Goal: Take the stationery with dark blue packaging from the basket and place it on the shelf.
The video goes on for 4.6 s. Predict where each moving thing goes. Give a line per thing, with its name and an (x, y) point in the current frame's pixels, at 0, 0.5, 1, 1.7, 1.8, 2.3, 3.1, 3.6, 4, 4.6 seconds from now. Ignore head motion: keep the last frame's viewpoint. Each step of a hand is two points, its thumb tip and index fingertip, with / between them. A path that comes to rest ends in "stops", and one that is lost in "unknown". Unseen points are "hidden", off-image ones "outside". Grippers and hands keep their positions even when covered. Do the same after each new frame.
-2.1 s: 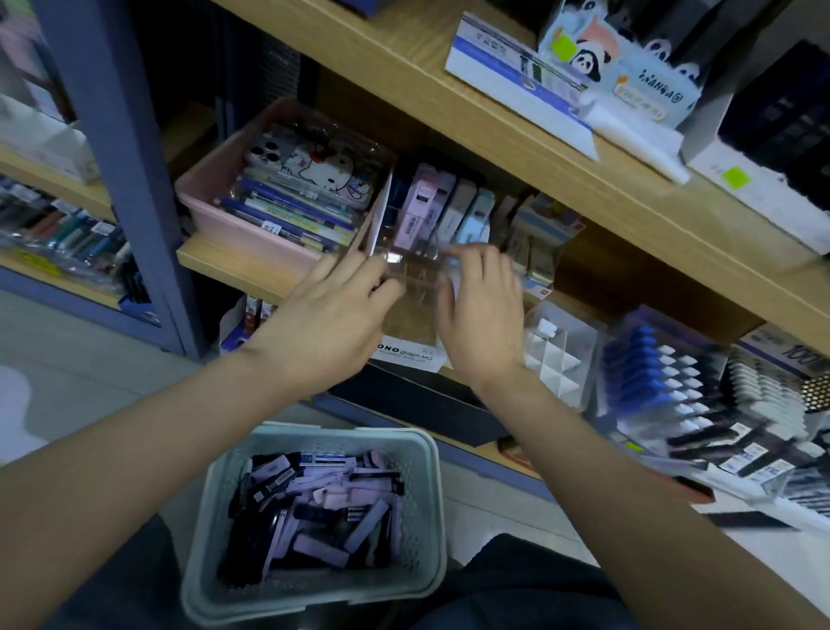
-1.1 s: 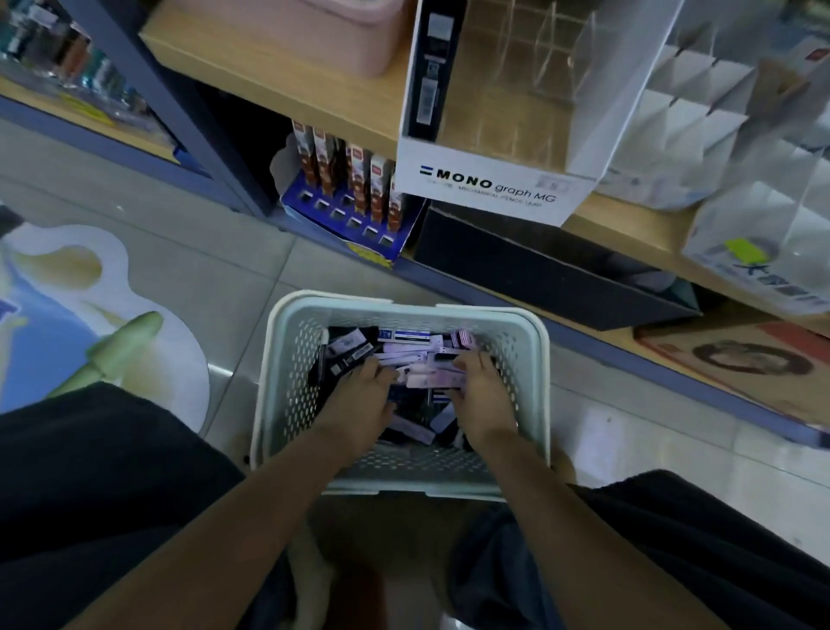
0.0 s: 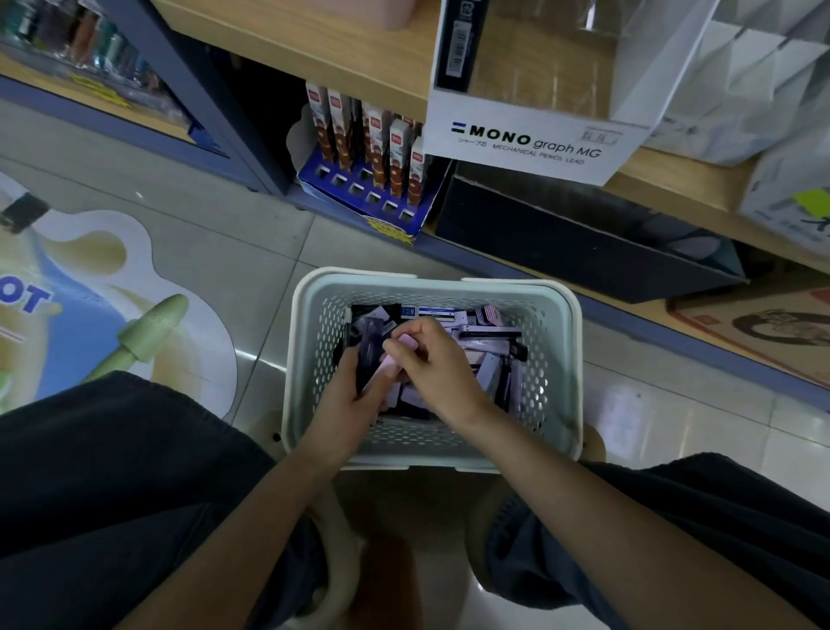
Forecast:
pink lead case: (394, 357) (360, 359) (348, 356) (341, 373) (342, 363) (298, 350) hidden outside outside outside
dark blue lead case: (370, 348) (342, 346) (335, 340) (327, 333) (325, 332) (311, 321) hidden hidden hidden hidden
blue and white striped lead case: hidden hidden hidden (407, 311) (402, 296) (361, 309) hidden outside outside outside
lilac lead case: hidden hidden hidden (410, 330) (405, 321) (369, 362) (314, 194) outside (400, 32) outside
lilac lead case: hidden hidden hidden (419, 358) (413, 354) (403, 341) (331, 241) (355, 89) (391, 108) (393, 71)
left hand: (395, 358)/(399, 352) (357, 362)/(362, 356) (358, 361)/(355, 368) (371, 369)/(381, 378) (377, 358)/(395, 362) (361, 322)/(390, 326) unknown
right hand: (385, 339)/(389, 338) (421, 355)/(426, 301) (423, 351)/(432, 315) (420, 341)/(427, 329) (412, 335)/(416, 331) (386, 369)/(372, 268) unknown

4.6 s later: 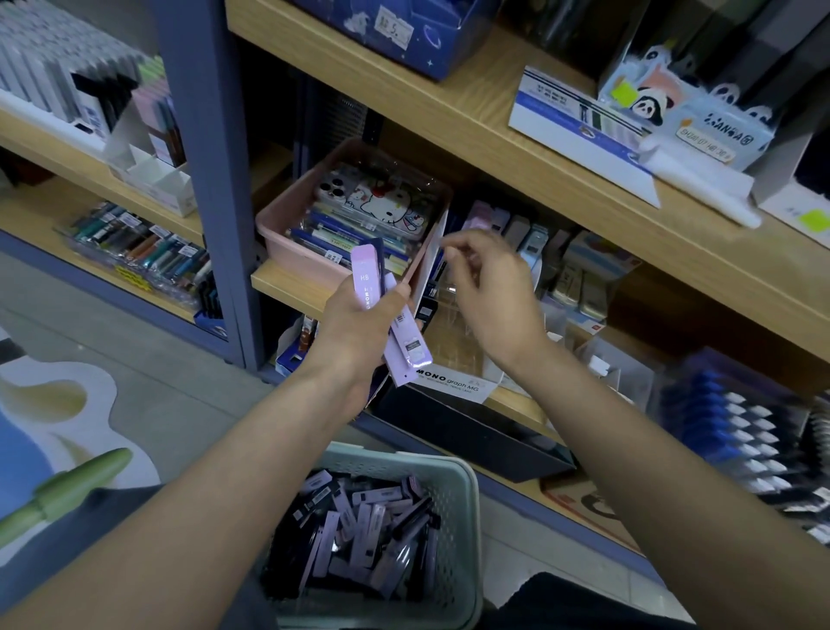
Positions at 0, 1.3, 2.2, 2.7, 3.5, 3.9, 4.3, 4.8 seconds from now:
pink lead case: (366, 275) (376, 281) (394, 282) (383, 277) (383, 275) (402, 281) (397, 283) (402, 275)
dark blue lead case: hidden hidden hidden hidden (398, 264) (418, 274) (412, 275) (419, 268)
lilac lead case: (410, 338) (523, 238) (488, 253) (484, 250) (491, 244) stops
lilac lead case: (397, 361) (402, 362) (414, 365) (416, 348) (466, 313) (480, 329) (479, 311) (434, 332)
left hand: (403, 282)/(406, 286) (412, 288)/(412, 292) (427, 288)/(427, 293) (416, 281)/(420, 286) (420, 279)/(424, 281) (430, 300)/(442, 296) (436, 289)/(445, 294) (425, 290)/(432, 297)
right hand: (452, 248)/(439, 245) (553, 244)/(540, 247) (497, 233)/(501, 221) (505, 233)/(510, 222) (471, 319)/(454, 289) (465, 338)/(464, 304) (472, 317)/(466, 300) (452, 311)/(431, 311)

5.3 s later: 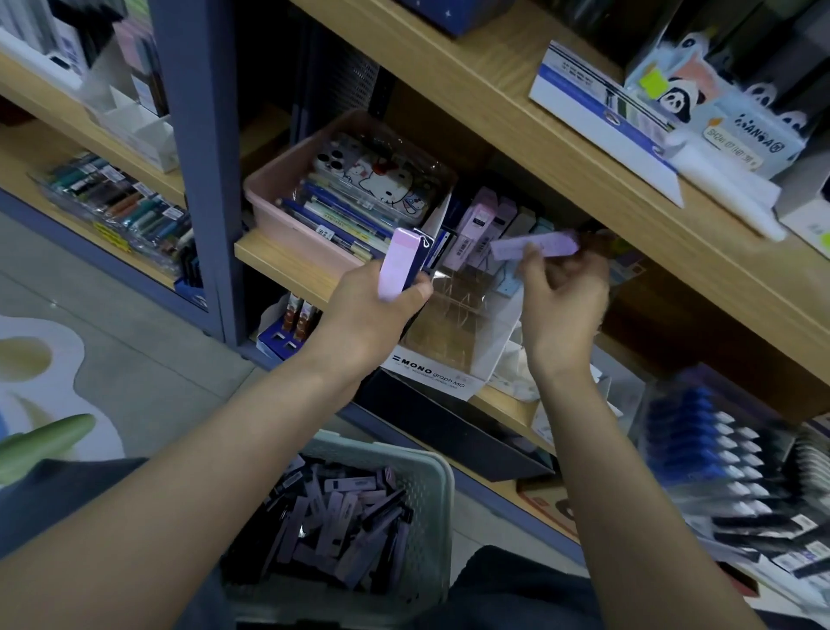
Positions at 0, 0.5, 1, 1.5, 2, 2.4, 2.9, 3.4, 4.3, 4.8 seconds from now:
pink lead case: (398, 264) (398, 271) (399, 272) (412, 304) (446, 301) (457, 285) (520, 235) (496, 241) (486, 241) (486, 241)
dark blue lead case: (420, 258) (417, 268) (419, 269) (429, 310) (422, 285) (419, 259) (413, 260) (418, 274) (411, 308) (465, 318)
lilac lead case: (533, 246) (503, 237) (489, 237) (508, 228) (508, 228) (508, 228) (508, 228) (508, 228) hidden hidden
left hand: (425, 274)/(430, 286) (428, 280)/(422, 289) (428, 279)/(426, 296) (442, 319)/(444, 300) (472, 304)/(457, 310) (455, 278)/(458, 283) (413, 269)/(437, 271) (417, 282)/(430, 281) (429, 284)/(423, 262) (485, 310)/(483, 286)
right hand: (534, 243)/(548, 244) (518, 230)/(522, 213) (508, 233)/(513, 203) (412, 299)/(414, 281) (457, 287)/(473, 281) (484, 284)/(488, 263) (546, 231)/(549, 261) (526, 224)/(529, 220) (419, 318)/(411, 283) (461, 324)/(475, 296)

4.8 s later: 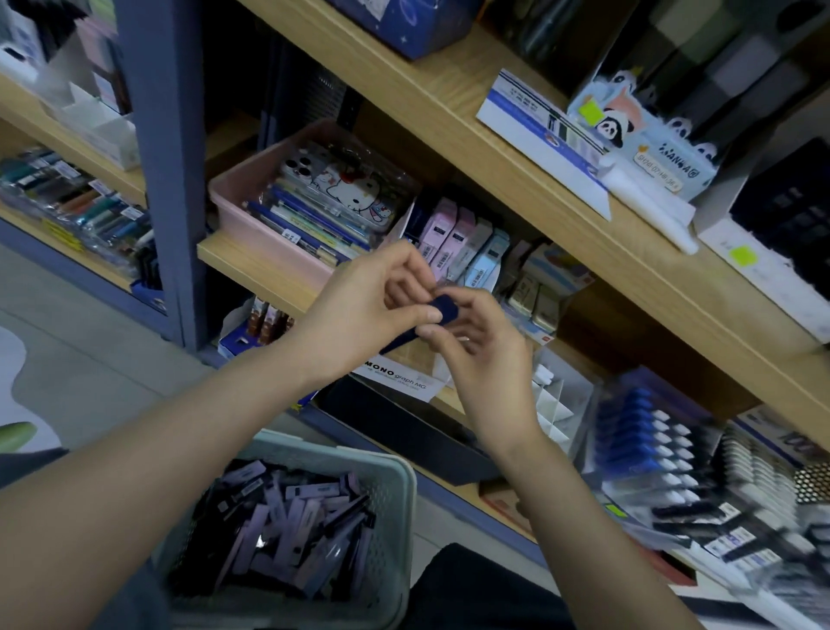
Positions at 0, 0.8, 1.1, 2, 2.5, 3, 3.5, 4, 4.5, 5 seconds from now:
dark blue lead case: (425, 321) (456, 207) (428, 219) (412, 231) stops
bright pink lead case: hidden hidden hidden hidden hidden hidden hidden (255, 484) (254, 478) (241, 467)
lavender lead case: hidden hidden hidden hidden hidden hidden hidden (294, 490) (278, 470) (252, 472)
pale pink lead case: hidden hidden hidden hidden hidden hidden hidden (301, 512) (284, 527) (268, 484)
left hand: (442, 312)/(439, 288) (373, 302)/(388, 271) (374, 300)/(386, 269) (341, 302)/(372, 281) (246, 550)/(260, 512) (252, 556)/(237, 534) (258, 537)/(238, 536) (263, 479)/(263, 496) (277, 472)/(280, 467) (266, 483)/(281, 467)
right hand: (419, 324)/(431, 297) (456, 205)/(456, 203) (437, 203)/(434, 184) (426, 207)/(436, 183) (332, 494)/(323, 471) (283, 535)/(307, 512) (301, 547)/(300, 549) (285, 496)/(290, 504) (276, 481)/(263, 475) (263, 457)/(272, 440)

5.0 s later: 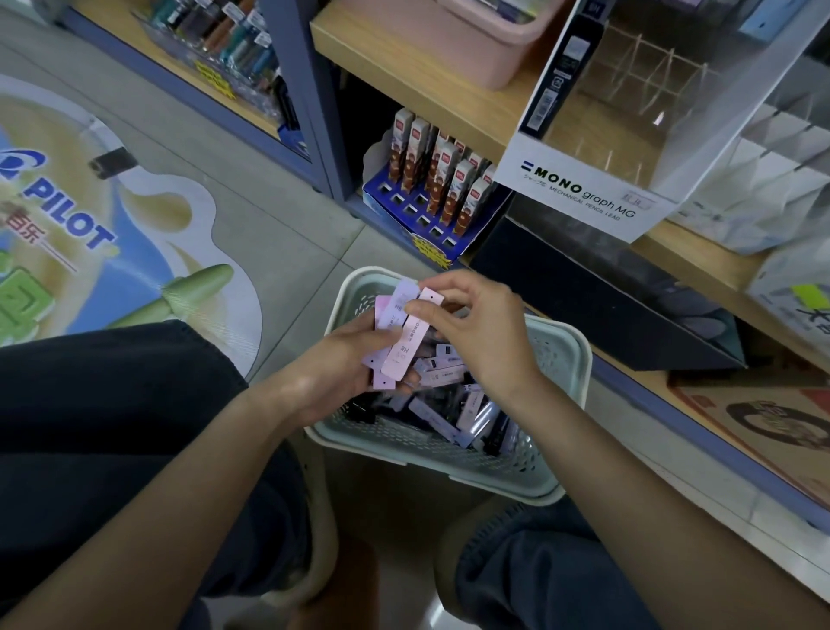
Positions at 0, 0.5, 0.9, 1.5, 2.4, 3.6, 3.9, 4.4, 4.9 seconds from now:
bright pink lead case: (383, 312) (309, 274) (301, 282) (287, 316) (425, 219) hidden hidden hidden hidden
lavender lead case: (394, 318) (322, 281) (317, 286) (359, 307) (535, 396) (530, 84) (498, 84) (492, 75) (507, 4)
pale pink lead case: (412, 334) (342, 298) (334, 306) (315, 346) (498, 316) (509, 49) (477, 51) (468, 51) outside
light purple lead case: (395, 324) (395, 324) (396, 324) (297, 309) (457, 198) outside outside outside outside
black and blue striped lead case: hidden hidden hidden (423, 358) (664, 270) outside outside outside outside
left hand: (409, 331)/(426, 317) (341, 292)/(347, 281) (333, 299)/(340, 287) (332, 323)/(328, 320) (546, 248)/(536, 217) outside outside outside outside
right hand: (405, 303)/(414, 286) (407, 356)/(414, 348) (389, 330)/(407, 347) (404, 354)/(406, 358) (698, 286)/(616, 219) outside outside outside (510, 33)/(479, 15)

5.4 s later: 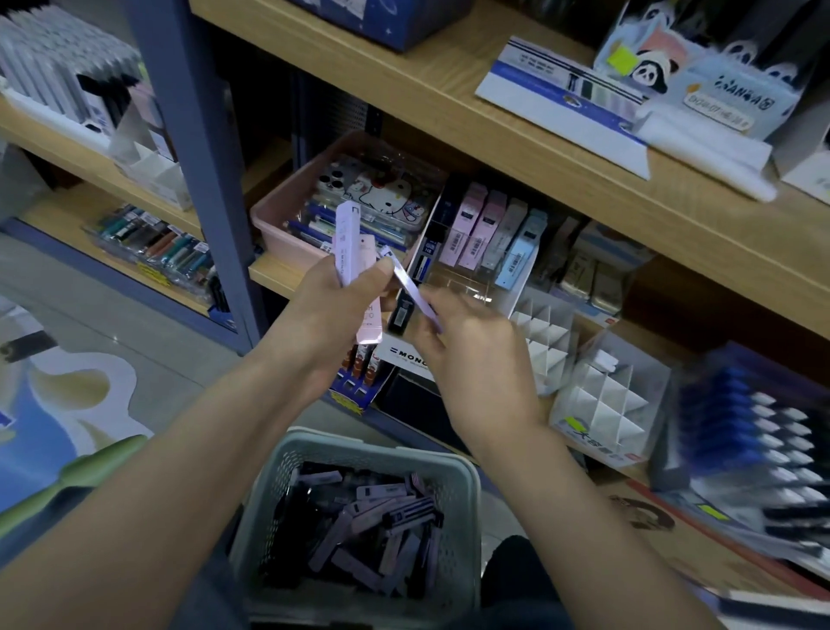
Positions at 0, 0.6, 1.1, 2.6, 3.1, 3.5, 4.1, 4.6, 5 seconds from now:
bright pink lead case: hidden hidden (355, 256) hidden (376, 355) (378, 334) hidden hidden hidden
lavender lead case: (414, 290) (421, 323) (519, 252) (510, 276) (510, 276) (510, 276) hidden hidden hidden
pale pink lead case: (368, 292) (380, 322) (377, 333) (401, 355) (465, 278) (404, 322) (461, 256) (444, 266) (446, 263)
light purple lead case: (348, 242) (376, 258) (373, 255) (401, 276) (377, 272) (380, 260) (356, 259) (363, 264) (373, 271)
left hand: (391, 254)/(402, 264) (406, 289)/(409, 280) (400, 272)/(386, 261) (438, 274)/(454, 296) (408, 282)/(411, 298) (414, 287)/(411, 291) (381, 274)/(379, 280) (388, 278)/(384, 281) (398, 287)/(388, 304)
right hand: (425, 325)/(415, 300) (402, 321)/(404, 305) (539, 239)/(519, 239) (402, 342)/(411, 266) (461, 282)/(484, 270) (435, 309)/(419, 293) (480, 239)/(486, 234) (454, 251)/(450, 239) (454, 250)/(459, 226)

